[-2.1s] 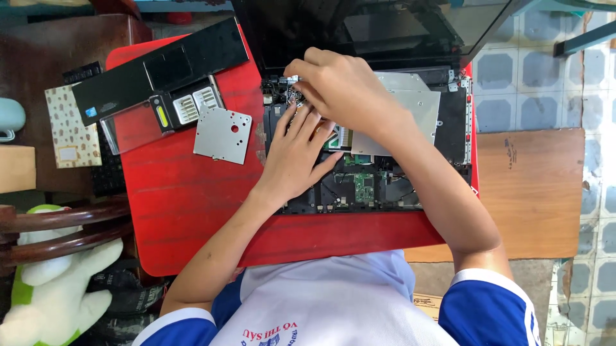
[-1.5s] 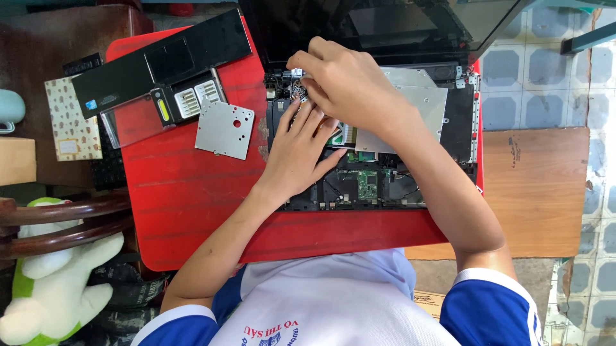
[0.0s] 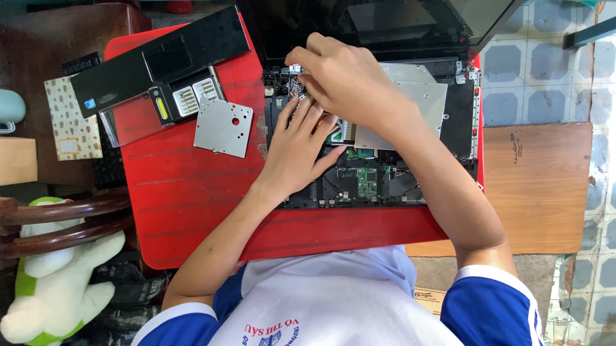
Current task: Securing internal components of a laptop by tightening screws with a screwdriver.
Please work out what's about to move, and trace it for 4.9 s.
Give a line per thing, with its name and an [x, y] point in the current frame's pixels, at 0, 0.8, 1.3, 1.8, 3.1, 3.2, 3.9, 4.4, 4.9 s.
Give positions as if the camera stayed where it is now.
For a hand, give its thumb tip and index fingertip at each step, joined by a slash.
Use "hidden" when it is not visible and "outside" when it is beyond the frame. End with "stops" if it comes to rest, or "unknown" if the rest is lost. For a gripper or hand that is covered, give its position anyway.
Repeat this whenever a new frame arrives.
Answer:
right hand: [306, 73]/[294, 61] [306, 72]/[294, 61] [291, 74]/[296, 59] [299, 70]/[296, 64] [306, 72]/[291, 58] [305, 72]/[290, 58] [304, 72]/[291, 59] [295, 68]/[299, 68] [296, 71]/[298, 65]

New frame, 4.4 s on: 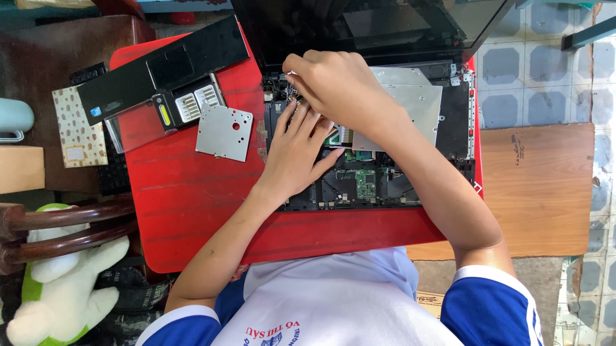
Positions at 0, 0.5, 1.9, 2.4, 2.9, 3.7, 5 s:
right hand: [293, 74]/[297, 74] [294, 77]/[295, 71] [307, 71]/[291, 62] [306, 79]/[291, 69] [301, 78]/[286, 64] stops

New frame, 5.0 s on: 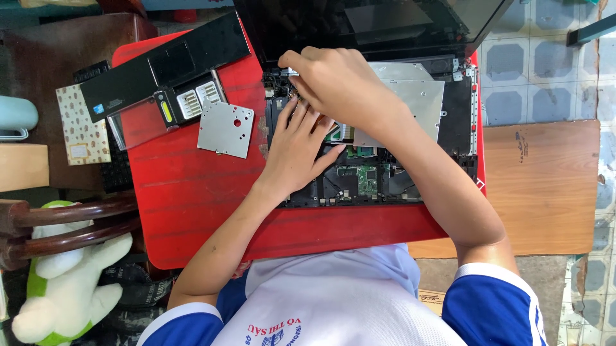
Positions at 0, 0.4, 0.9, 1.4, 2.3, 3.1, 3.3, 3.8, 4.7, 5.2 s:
right hand: [298, 73]/[288, 63] [287, 76]/[285, 60] [304, 72]/[276, 51] [304, 75]/[282, 57] [294, 73]/[294, 71] [303, 75]/[289, 62] [303, 74]/[290, 62] [307, 73]/[292, 63] stops

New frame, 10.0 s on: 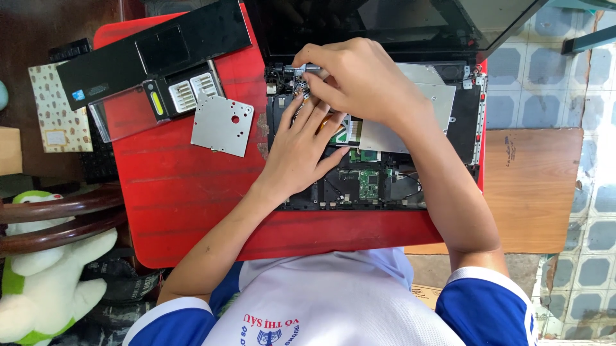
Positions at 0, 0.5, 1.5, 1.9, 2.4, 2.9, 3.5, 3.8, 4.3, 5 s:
right hand: [314, 72]/[302, 63] [308, 78]/[294, 66] [295, 82]/[298, 64] [306, 70]/[307, 53] [297, 80]/[300, 66] [301, 73]/[302, 57] [311, 74]/[300, 62] [317, 81]/[288, 70] [309, 73]/[283, 58] [313, 76]/[291, 61]

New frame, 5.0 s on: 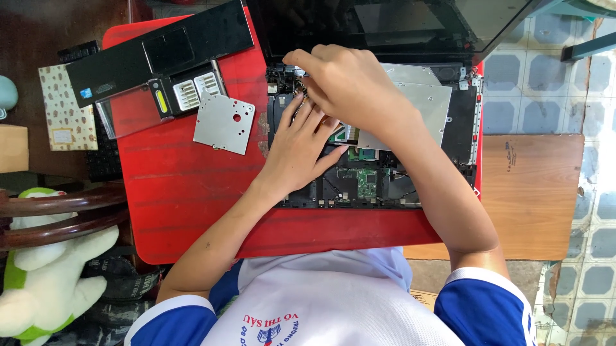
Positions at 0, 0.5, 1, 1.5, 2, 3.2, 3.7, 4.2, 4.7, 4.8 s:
left hand: [349, 143]/[337, 114] [347, 142]/[339, 111] [348, 142]/[336, 115] [347, 142]/[344, 103] stops
right hand: [314, 76]/[293, 60] [296, 73]/[318, 77] [316, 75]/[289, 58] [316, 74]/[303, 54] [315, 69]/[306, 57] [315, 71]/[302, 55] [312, 73]/[304, 60] [316, 70]/[304, 54] [315, 72]/[304, 58] [315, 68]/[302, 52]

